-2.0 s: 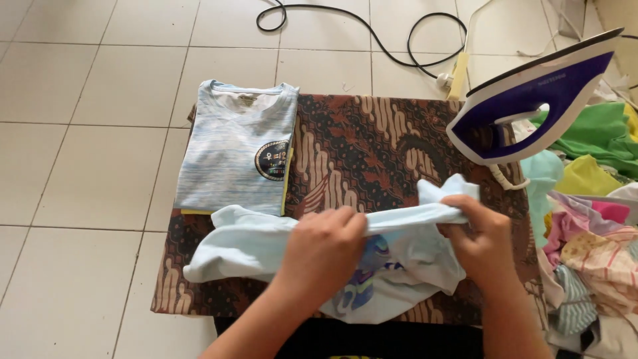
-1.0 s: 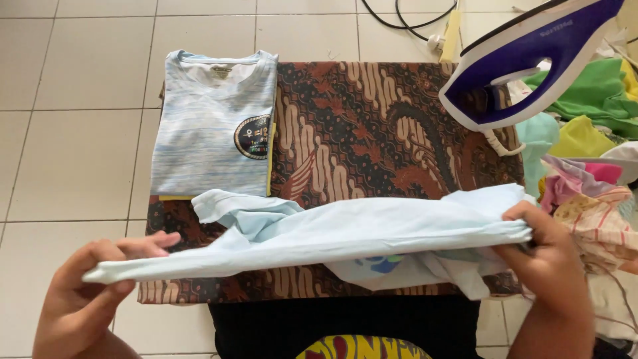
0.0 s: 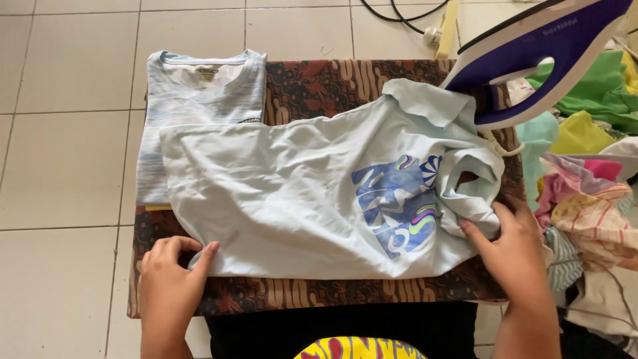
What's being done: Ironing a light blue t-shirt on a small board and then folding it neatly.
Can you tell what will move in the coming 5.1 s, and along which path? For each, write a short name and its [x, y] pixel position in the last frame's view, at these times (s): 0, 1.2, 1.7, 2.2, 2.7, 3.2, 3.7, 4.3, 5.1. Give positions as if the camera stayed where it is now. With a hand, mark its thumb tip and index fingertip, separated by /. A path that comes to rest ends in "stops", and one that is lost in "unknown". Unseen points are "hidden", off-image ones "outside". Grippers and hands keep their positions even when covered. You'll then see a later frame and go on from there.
light blue t-shirt with blue graphic print: [334, 194] [330, 210] [334, 211] [328, 214] [332, 216] [334, 225] [333, 226] [340, 222] [334, 218]
left hand: [209, 247]/[194, 256] [177, 256]/[167, 253] [183, 247]/[173, 247] [182, 230]/[157, 219] [169, 234]/[154, 212] [179, 215]/[178, 208] [179, 219]/[176, 200] [172, 178]/[167, 156] [181, 177]/[139, 144]
right hand: [470, 225]/[492, 202] [512, 287]/[493, 273] [535, 265]/[534, 238] [484, 223]/[495, 198] [488, 234]/[491, 230] [500, 198]/[503, 188] [470, 187]/[478, 174] [505, 169]/[522, 146] [471, 211]/[483, 177]

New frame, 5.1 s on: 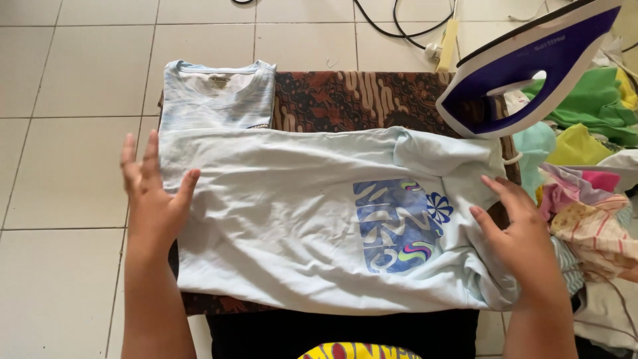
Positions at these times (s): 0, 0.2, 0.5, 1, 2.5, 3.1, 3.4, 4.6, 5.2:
light blue t-shirt with blue graphic print: [337, 219] [337, 219] [343, 216] [328, 225] [329, 232] [328, 233] [329, 231] [330, 235] [328, 237]
left hand: [191, 175]/[152, 142] [184, 223]/[159, 222] [194, 225]/[182, 230] [147, 254]/[133, 238] [172, 180]/[165, 147] [162, 188]/[143, 171] [158, 217]/[146, 213] [159, 253]/[153, 246] [167, 216]/[145, 205]
right hand: [474, 217]/[486, 184] [475, 238]/[487, 205] [457, 237]/[461, 218] [496, 242]/[496, 233] [472, 161]/[467, 155] [496, 183]/[496, 168] [510, 203]/[521, 195] [482, 274]/[473, 261] [524, 143]/[550, 112]

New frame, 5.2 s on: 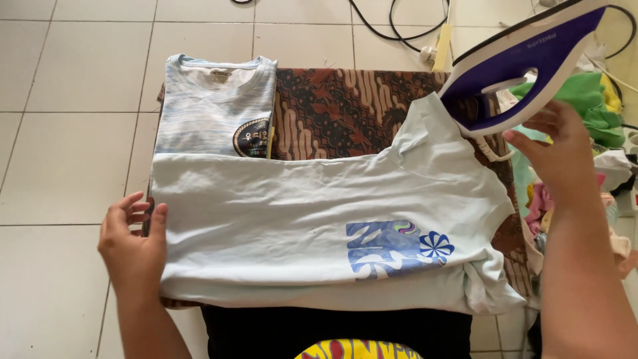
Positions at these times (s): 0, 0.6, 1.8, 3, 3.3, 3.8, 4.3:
purple and white iron: [523, 68] [507, 79] [402, 192] [361, 188] [403, 203] [476, 201] [458, 202]
left hand: [165, 209]/[142, 198] [179, 202]/[157, 186] [291, 167]/[291, 153] [169, 213]/[146, 201] [170, 210]/[153, 203] [169, 214]/[151, 208] [177, 214]/[152, 201]
right hand: [513, 137]/[537, 108] [518, 97]/[533, 60] [380, 194]/[408, 180] [338, 194]/[370, 177] [388, 212]/[416, 192] [486, 205]/[516, 188] [453, 210]/[485, 196]

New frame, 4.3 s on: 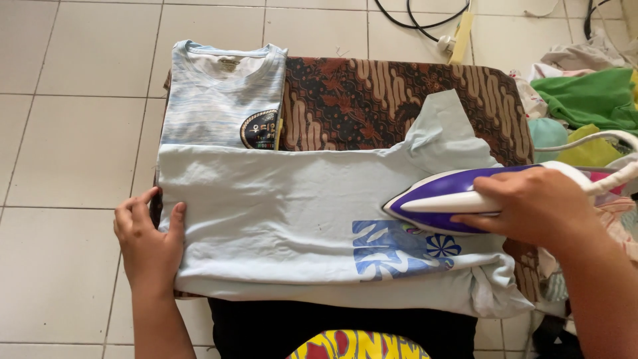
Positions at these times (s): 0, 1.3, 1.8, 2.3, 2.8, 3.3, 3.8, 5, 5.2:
light blue t-shirt with blue graphic print: [337, 227] [337, 227] [337, 227] [337, 227] [337, 227] [336, 223] [346, 248] [358, 252] [361, 260]
purple and white iron: [469, 202] [426, 189] [434, 188] [429, 179] [502, 123] [563, 27] [550, 62] [546, 66] [546, 66]
left hand: [180, 205]/[155, 191] outside/[534, 349] unknown
right hand: [463, 210]/[498, 197] [411, 171]/[458, 168] [415, 170]/[465, 168] [408, 168]/[455, 165] [503, 126]/[518, 128] [601, 38]/[583, 59] [550, 90]/[554, 84] [503, 209]/[538, 173] [376, 249]/[384, 191]

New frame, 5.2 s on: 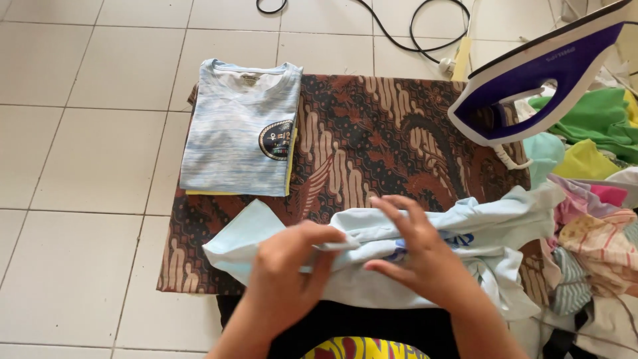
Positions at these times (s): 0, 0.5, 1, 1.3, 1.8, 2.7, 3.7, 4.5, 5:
light blue t-shirt with blue graphic print: [369, 254] [365, 261] [386, 249] [382, 220] [374, 211] [368, 224] [368, 224] [368, 224] [372, 233]
purple and white iron: [536, 82] [536, 82] [536, 82] [536, 82] [536, 82] [536, 82] [394, 184] [386, 164] [386, 170]
left hand: [320, 250]/[325, 234] [265, 240]/[261, 226] [272, 173]/[272, 157] [320, 104]/[309, 66] [275, 221]/[255, 220] [341, 257]/[346, 221] [265, 232]/[256, 230] [276, 184]/[265, 158] [334, 114]/[334, 106]
right hand: [381, 252]/[389, 197] [378, 247]/[373, 224] [506, 249]/[497, 229] [472, 185]/[486, 161] [469, 226]/[472, 226] [546, 169]/[575, 146] [392, 186]/[407, 180] [372, 151]/[394, 149] [370, 160]/[390, 158]

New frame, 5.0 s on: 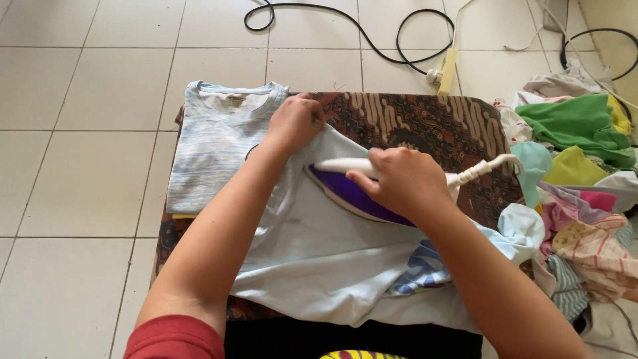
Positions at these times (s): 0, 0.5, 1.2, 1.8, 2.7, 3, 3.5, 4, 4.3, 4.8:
light blue t-shirt with blue graphic print: [364, 249] [360, 246] [366, 244] [366, 244] [366, 244] [366, 244] [366, 244] [369, 245] [383, 277] [325, 199]
purple and white iron: [374, 189] [361, 185] [362, 202] [403, 212] [500, 70] [504, 90] [529, 106] stops
left hand: [323, 129]/[322, 120] [325, 117]/[326, 114] [248, 229]/[232, 209] [241, 230]/[229, 210] [238, 233]/[229, 212] [222, 233]/[222, 213] [309, 212]/[310, 196] [318, 203]/[314, 206] [256, 229]/[255, 231] [148, 166]/[132, 151]
right hand: [358, 178]/[379, 174] [345, 181]/[365, 173] [355, 194]/[373, 184] [398, 187]/[425, 181] [535, 81]/[537, 89] [527, 114]/[529, 112] [548, 228]/[552, 212] [522, 272]/[521, 244] [548, 273]/[565, 255] [472, 139]/[511, 101]

